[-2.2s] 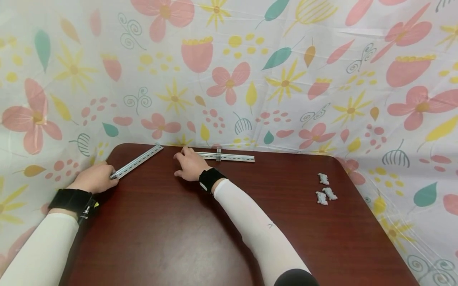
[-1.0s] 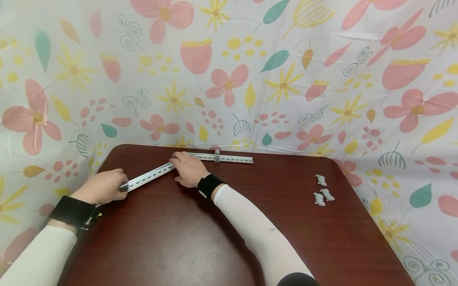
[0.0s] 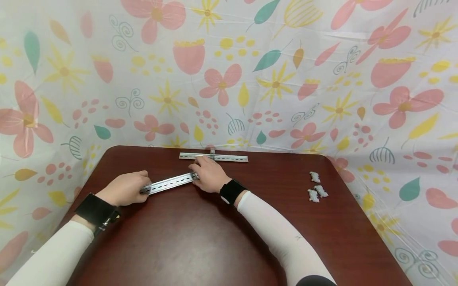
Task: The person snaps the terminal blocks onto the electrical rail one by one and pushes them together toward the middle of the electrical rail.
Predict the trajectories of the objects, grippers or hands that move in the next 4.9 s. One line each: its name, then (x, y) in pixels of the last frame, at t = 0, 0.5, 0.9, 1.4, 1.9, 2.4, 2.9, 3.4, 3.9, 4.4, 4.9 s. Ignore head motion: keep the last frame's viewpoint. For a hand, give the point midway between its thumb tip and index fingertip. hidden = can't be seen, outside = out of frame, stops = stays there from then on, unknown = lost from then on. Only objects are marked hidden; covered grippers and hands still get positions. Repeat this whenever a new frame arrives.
slotted metal DIN rail: (171, 184) (181, 188) (193, 192) (204, 199) (207, 204) stops
left hand: (154, 194) (164, 196) (176, 198) (181, 203) (182, 207) stops
right hand: (198, 175) (209, 184) (223, 191) (238, 200) (244, 208) (246, 210) (246, 209) (258, 199) (303, 186) (311, 195) (315, 193)

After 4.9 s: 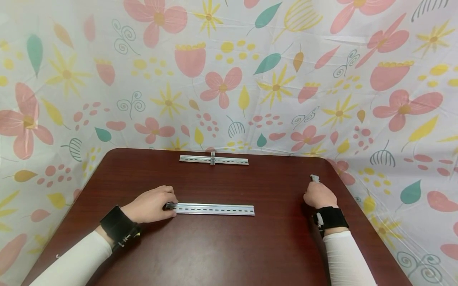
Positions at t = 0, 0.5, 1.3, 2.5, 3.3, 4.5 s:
gray terminal block: hidden (307, 194) (306, 195) (251, 169) (217, 182) (210, 187)
left hand: (183, 212) (183, 211) (183, 211) (194, 185) (208, 183) (211, 189)
right hand: (316, 196) (317, 193) (316, 196) (259, 173) (226, 185) (220, 191)

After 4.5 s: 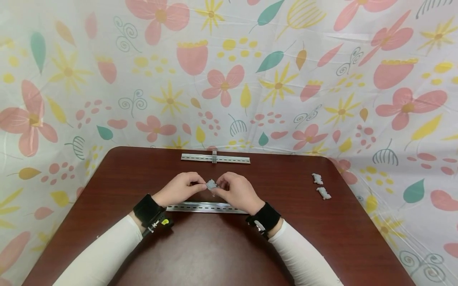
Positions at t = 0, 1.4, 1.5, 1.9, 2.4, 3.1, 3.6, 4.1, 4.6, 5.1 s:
left hand: (213, 187) (201, 207) (201, 208) (198, 210) stops
right hand: (222, 189) (224, 196) (223, 195) (216, 194) (214, 197) (214, 205) (213, 207) (214, 208) stops

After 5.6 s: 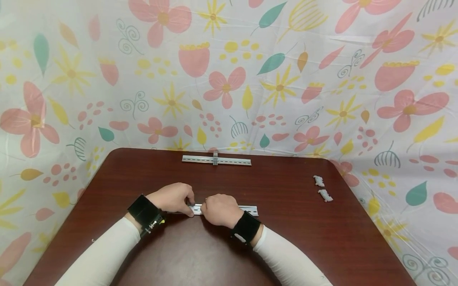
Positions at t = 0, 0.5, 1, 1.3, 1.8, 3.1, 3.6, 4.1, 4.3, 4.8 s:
right hand: (215, 212) (220, 201) (246, 184) (265, 176) (296, 172) (326, 188) (328, 189) (329, 196) stops

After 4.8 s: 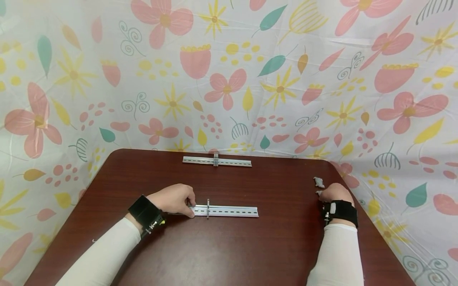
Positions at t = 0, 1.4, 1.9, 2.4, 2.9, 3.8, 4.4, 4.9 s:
gray terminal block: (320, 194) (269, 167) (246, 171) (225, 183) (217, 189) (215, 192) stops
left hand: (201, 213) (203, 210) (209, 193) (213, 188) (215, 192) (216, 196) stops
right hand: (331, 199) (277, 170) (254, 176) (234, 187) (226, 193) (223, 196) (221, 200) (222, 203)

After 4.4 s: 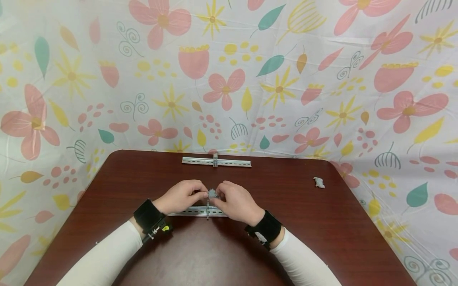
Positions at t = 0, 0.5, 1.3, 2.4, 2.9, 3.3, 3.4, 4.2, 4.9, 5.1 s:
left hand: (214, 197) (215, 198) (211, 198) (206, 214) stops
right hand: (220, 201) (222, 204) (229, 197) (229, 198) (227, 201) (226, 204) (226, 206) (225, 210) stops

